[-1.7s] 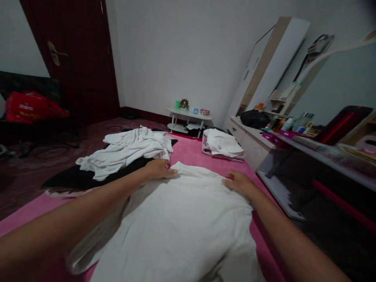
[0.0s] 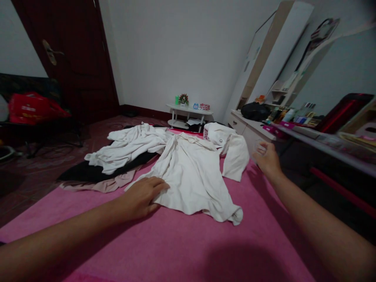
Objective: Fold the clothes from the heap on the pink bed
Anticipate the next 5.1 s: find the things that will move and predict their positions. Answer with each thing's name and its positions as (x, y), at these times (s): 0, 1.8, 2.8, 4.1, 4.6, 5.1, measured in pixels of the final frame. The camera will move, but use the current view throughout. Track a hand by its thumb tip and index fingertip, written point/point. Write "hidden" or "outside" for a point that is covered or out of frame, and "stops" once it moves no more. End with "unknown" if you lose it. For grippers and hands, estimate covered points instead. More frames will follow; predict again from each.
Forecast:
white long-sleeved shirt: (191, 176) (191, 216) (197, 207) (204, 190) (196, 198) (196, 198)
left hand: (158, 203)/(171, 188) (173, 210)/(180, 206) (191, 159)/(191, 153) (191, 141)/(191, 139) (199, 165)/(202, 157) (164, 167)/(166, 164)
right hand: (247, 152)/(252, 146) (221, 243)/(206, 205) (212, 161)/(211, 155) (228, 153)/(232, 154) (214, 161)/(214, 152) (202, 168)/(203, 162)

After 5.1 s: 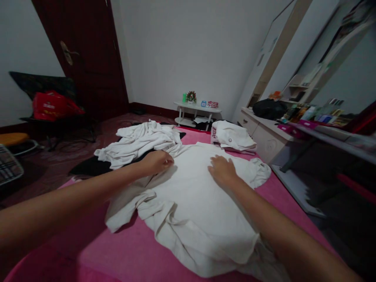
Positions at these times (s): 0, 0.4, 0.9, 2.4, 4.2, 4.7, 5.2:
white long-sleeved shirt: (200, 200) (195, 197) (204, 198) (208, 209) (226, 209) (227, 205) (226, 202)
left hand: (170, 165)/(172, 163) (142, 181)/(132, 183) (160, 122)/(156, 123) (138, 254)/(137, 241) (204, 273)/(208, 260) (207, 276)/(199, 252) (194, 256)/(192, 257)
right hand: (210, 168)/(211, 162) (195, 175)/(193, 168) (191, 180)/(188, 181) unknown

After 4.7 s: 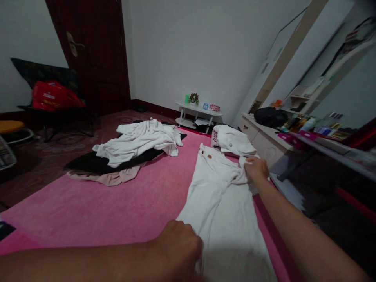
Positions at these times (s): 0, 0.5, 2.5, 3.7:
white long-sleeved shirt: (224, 211) (224, 207) (210, 211) (209, 211)
left hand: outside/(195, 261) (190, 265)/(188, 266) (174, 262)/(172, 263) (185, 184)/(193, 179)

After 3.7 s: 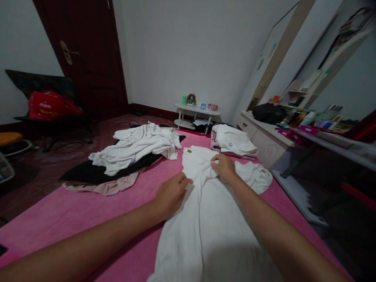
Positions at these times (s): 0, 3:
left hand: (184, 189)/(193, 183) (201, 162)/(204, 156)
right hand: (213, 163)/(212, 162) (301, 163)/(299, 161)

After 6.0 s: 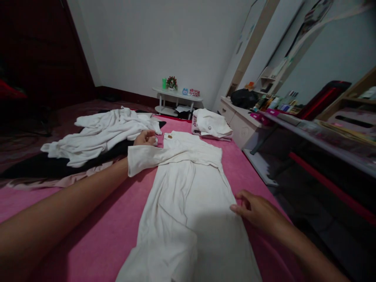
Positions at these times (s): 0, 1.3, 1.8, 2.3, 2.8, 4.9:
white long-sleeved shirt: (191, 200) (181, 198) (179, 191) (179, 197) (182, 201) (184, 159)
left hand: (157, 136)/(156, 134) (158, 96)/(159, 99) (135, 122)/(132, 124) (163, 126)/(159, 133) (178, 187)/(182, 186) (175, 158)/(174, 154)
right hand: (233, 206)/(236, 202) (207, 204)/(202, 205) (190, 155)/(189, 149) (191, 160)/(188, 154) (204, 177)/(199, 174) (196, 158)/(197, 154)

